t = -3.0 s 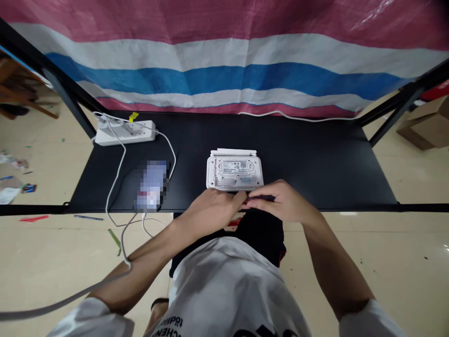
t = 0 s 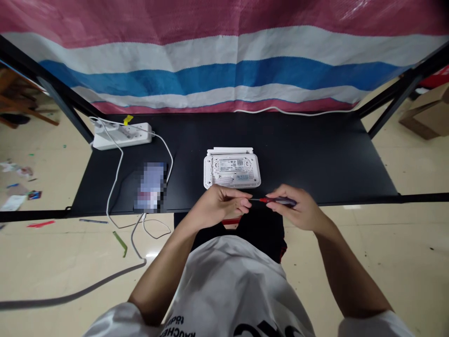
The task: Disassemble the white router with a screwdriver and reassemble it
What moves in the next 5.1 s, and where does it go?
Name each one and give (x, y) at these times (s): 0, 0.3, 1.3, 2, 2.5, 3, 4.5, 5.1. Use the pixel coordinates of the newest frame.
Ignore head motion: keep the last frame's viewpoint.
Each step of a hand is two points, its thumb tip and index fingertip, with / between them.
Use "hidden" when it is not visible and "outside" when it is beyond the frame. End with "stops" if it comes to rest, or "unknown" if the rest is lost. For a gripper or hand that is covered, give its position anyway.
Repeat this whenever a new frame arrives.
red and blue screwdriver: (274, 200) (293, 183) (280, 177) (277, 180) (273, 187) (268, 186) (250, 187) (248, 185)
left hand: (250, 202)/(252, 198) (233, 183)/(236, 171) (240, 192)/(233, 155) (241, 192)/(234, 155) (245, 188)/(230, 155) (244, 188)/(230, 154) (233, 190)/(221, 157) (233, 190)/(221, 158)
right hand: (267, 205)/(266, 201) (287, 186)/(288, 184) (275, 179)/(272, 179) (272, 180)/(272, 186) (270, 188)/(265, 190) (267, 187)/(269, 192) (253, 189)/(254, 195) (253, 187)/(256, 193)

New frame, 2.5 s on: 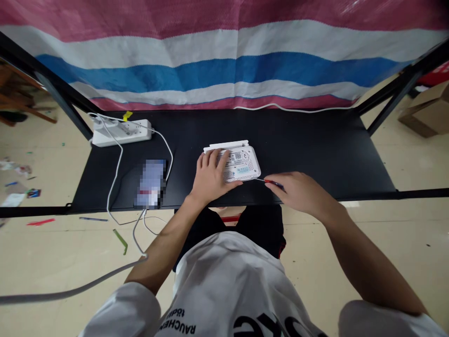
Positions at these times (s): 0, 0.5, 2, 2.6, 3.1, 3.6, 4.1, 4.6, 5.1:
red and blue screwdriver: (272, 183) (267, 183) (249, 183) (247, 182) (245, 183) (250, 190) (235, 192) (234, 194) (233, 195)
left hand: (244, 184)/(229, 152) (243, 185)/(229, 151) (232, 187)/(220, 153) (232, 187)/(220, 155) (231, 187)/(220, 154) (229, 187)/(219, 153) (225, 190)/(220, 155) stops
right hand: (268, 184)/(264, 186) (266, 183)/(268, 189) (251, 185)/(253, 191) (251, 183)/(255, 190) (249, 186)/(250, 190) (249, 188)/(248, 195) (239, 194)/(241, 199) (231, 194)/(232, 198) (235, 198)/(236, 200)

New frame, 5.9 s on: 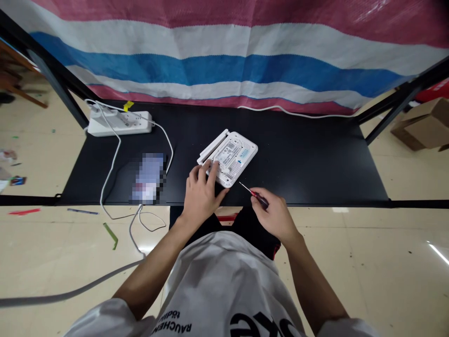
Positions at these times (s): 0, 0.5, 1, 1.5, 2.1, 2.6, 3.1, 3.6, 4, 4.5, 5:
red and blue screwdriver: (256, 196) (264, 201) (254, 190) (257, 198) (264, 202) (253, 200) (244, 194) (242, 194) (240, 194) (248, 213) (284, 171)
left hand: (227, 189)/(220, 163) (231, 195)/(230, 161) (231, 200)/(224, 154) (232, 198)/(224, 155) (235, 196)/(224, 157) (236, 196)/(224, 159) (236, 197)/(225, 159) (235, 196)/(225, 160) (236, 197)/(224, 159) (235, 197)/(222, 158) (202, 174)/(203, 150)
right hand: (253, 196)/(248, 193) (263, 202)/(256, 195) (258, 191)/(259, 199) (259, 203)/(253, 197) (262, 205)/(257, 201) (254, 201)/(246, 196) (249, 196)/(249, 201) (240, 194)/(241, 196) (246, 204)/(243, 201) (246, 217)/(241, 204) (281, 172)/(282, 168)

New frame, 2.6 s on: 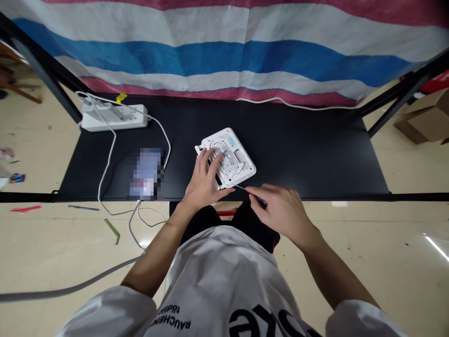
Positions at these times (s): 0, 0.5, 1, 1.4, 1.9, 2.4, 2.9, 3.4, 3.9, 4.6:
white router body: (228, 160) (227, 160) (227, 160) (229, 159) (229, 160) (223, 151) (224, 150) (228, 159) (231, 162) (230, 165)
white router cover: (229, 160) (229, 160) (228, 160) (230, 159) (230, 160) (224, 152) (226, 151) (228, 160) (231, 160) (231, 155)
red and blue screwdriver: (253, 194) (243, 188) (241, 188) (239, 189) (247, 207) (284, 165) (282, 160) (279, 149) stops
left hand: (235, 191)/(223, 153) (235, 191)/(223, 153) (234, 191)/(224, 154) (235, 191)/(223, 153) (234, 191)/(221, 152) (200, 169)/(201, 144) (219, 178)/(205, 140) (210, 182)/(217, 143) (214, 182)/(216, 135) (204, 150)/(204, 135)
right hand: (253, 196)/(245, 190) (248, 190)/(248, 195) (239, 188)/(240, 191) (245, 198)/(242, 196) (245, 211)/(240, 199) (281, 166)/(282, 162) (280, 162)/(282, 158) (261, 173)/(266, 150) (247, 181)/(243, 143) (247, 176)/(244, 141)

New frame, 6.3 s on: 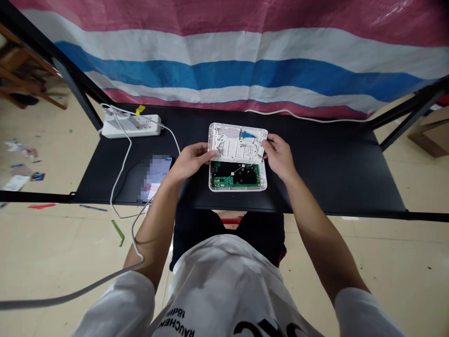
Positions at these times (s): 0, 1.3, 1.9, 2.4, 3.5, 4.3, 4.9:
white router body: (238, 175) (240, 175) (248, 183) stops
white router cover: (238, 143) (250, 140) (259, 151) (258, 150) (250, 155) (249, 154) (252, 145)
green circuit board: (236, 175) (239, 174) (246, 182) stops
blue fiber connector with wire: (250, 136) (266, 139) (275, 148) (273, 146) (258, 144) (260, 143) (267, 147)
left hand: (217, 152)/(217, 150) (213, 157)/(222, 155) (215, 165)/(223, 161) (204, 152)/(209, 144) (254, 147)/(256, 140) (254, 146)/(256, 144) (254, 136)/(257, 133)
right hand: (260, 140)/(260, 138) (277, 148)/(277, 144) (287, 156)/(284, 150) (285, 155)/(284, 150) (263, 148)/(259, 142) (262, 145)/(257, 142) (268, 152)/(265, 148)

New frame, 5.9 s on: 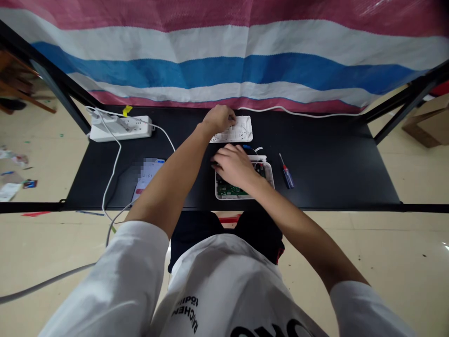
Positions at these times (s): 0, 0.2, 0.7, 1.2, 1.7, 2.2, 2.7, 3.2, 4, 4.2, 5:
left hand: (234, 123)/(236, 122) (231, 121)/(233, 118) (217, 122)/(222, 119) (246, 199)/(245, 169) (238, 201)/(236, 170) (229, 194)/(229, 171) (223, 189)/(224, 171) (222, 187)/(227, 174) (224, 187)/(226, 178) (224, 185)/(225, 178) (239, 189)/(232, 154)
right hand: (215, 163)/(213, 164) (204, 160)/(203, 163) (236, 149)/(231, 151) (278, 162)/(276, 162) (289, 164)/(288, 162) (280, 178)/(279, 176) (254, 190)/(251, 175) (254, 189)/(253, 181) (259, 190)/(258, 184) (260, 190)/(259, 183) (261, 191)/(259, 176)

